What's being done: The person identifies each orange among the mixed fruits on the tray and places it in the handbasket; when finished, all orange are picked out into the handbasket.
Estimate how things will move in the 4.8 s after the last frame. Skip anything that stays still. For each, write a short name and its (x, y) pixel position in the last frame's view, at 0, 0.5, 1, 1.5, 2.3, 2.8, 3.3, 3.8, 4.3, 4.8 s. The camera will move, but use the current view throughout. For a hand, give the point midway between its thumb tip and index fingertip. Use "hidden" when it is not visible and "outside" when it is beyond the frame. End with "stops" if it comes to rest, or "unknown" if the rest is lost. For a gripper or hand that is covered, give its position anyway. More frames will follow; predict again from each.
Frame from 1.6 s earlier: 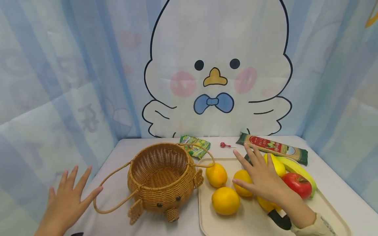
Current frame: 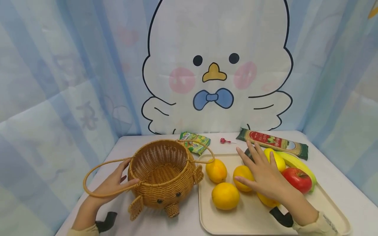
yellow-orange citrus fruit: (226, 196) (226, 196) (226, 196) (226, 196) (225, 198) (225, 198) (225, 199) (226, 199) (228, 192) (236, 176)
right hand: (236, 162) (235, 164) (224, 178) (220, 196) (220, 201) (220, 201) (220, 200) (221, 200) (223, 193) (230, 176)

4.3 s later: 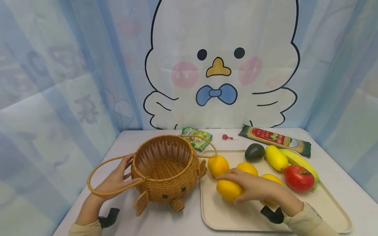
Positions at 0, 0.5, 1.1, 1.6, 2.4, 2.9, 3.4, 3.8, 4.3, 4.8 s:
yellow-orange citrus fruit: (230, 188) (239, 172) (238, 166) (235, 163) (234, 157) (228, 151) (225, 148) (220, 145) (215, 143) (209, 143)
right hand: (225, 189) (233, 173) (232, 166) (230, 164) (229, 158) (224, 152) (220, 150) (216, 146) (211, 145) (205, 145)

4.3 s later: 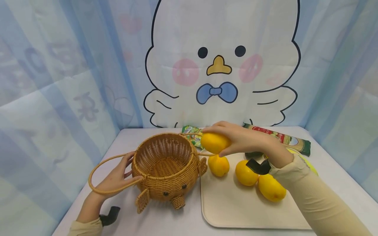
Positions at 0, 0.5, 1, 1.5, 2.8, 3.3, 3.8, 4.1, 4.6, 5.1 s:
yellow-orange citrus fruit: (216, 142) (210, 141) (205, 141) (198, 140) (176, 138) (168, 139) (164, 139) stops
right hand: (211, 143) (205, 143) (201, 143) (194, 142) (173, 140) (165, 141) (161, 140) stops

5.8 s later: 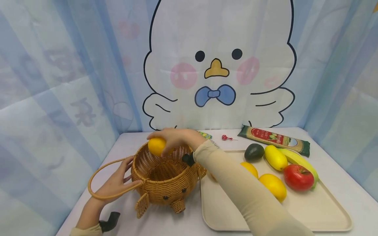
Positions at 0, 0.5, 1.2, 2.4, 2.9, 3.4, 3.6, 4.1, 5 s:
yellow-orange citrus fruit: (158, 146) (156, 149) (156, 153) (158, 158) (163, 159) (167, 161) (168, 161) (170, 162) (172, 164)
right hand: (156, 147) (155, 150) (155, 154) (156, 158) (161, 159) (165, 162) stops

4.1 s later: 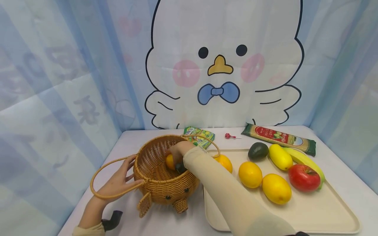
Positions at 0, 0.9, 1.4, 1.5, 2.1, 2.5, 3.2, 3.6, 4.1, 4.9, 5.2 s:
right hand: (172, 161) (171, 160) (165, 158) (164, 157) (158, 155) (156, 150) (157, 148) (157, 147) (157, 143) (160, 140) (161, 139)

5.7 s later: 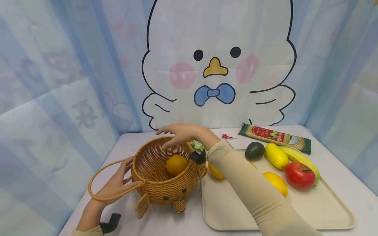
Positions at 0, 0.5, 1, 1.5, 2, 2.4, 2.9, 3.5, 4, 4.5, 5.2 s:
right hand: (161, 141) (164, 140) (167, 141) (172, 142) (177, 138) (186, 134) (197, 134) (208, 132) (218, 129) (226, 129) (235, 135)

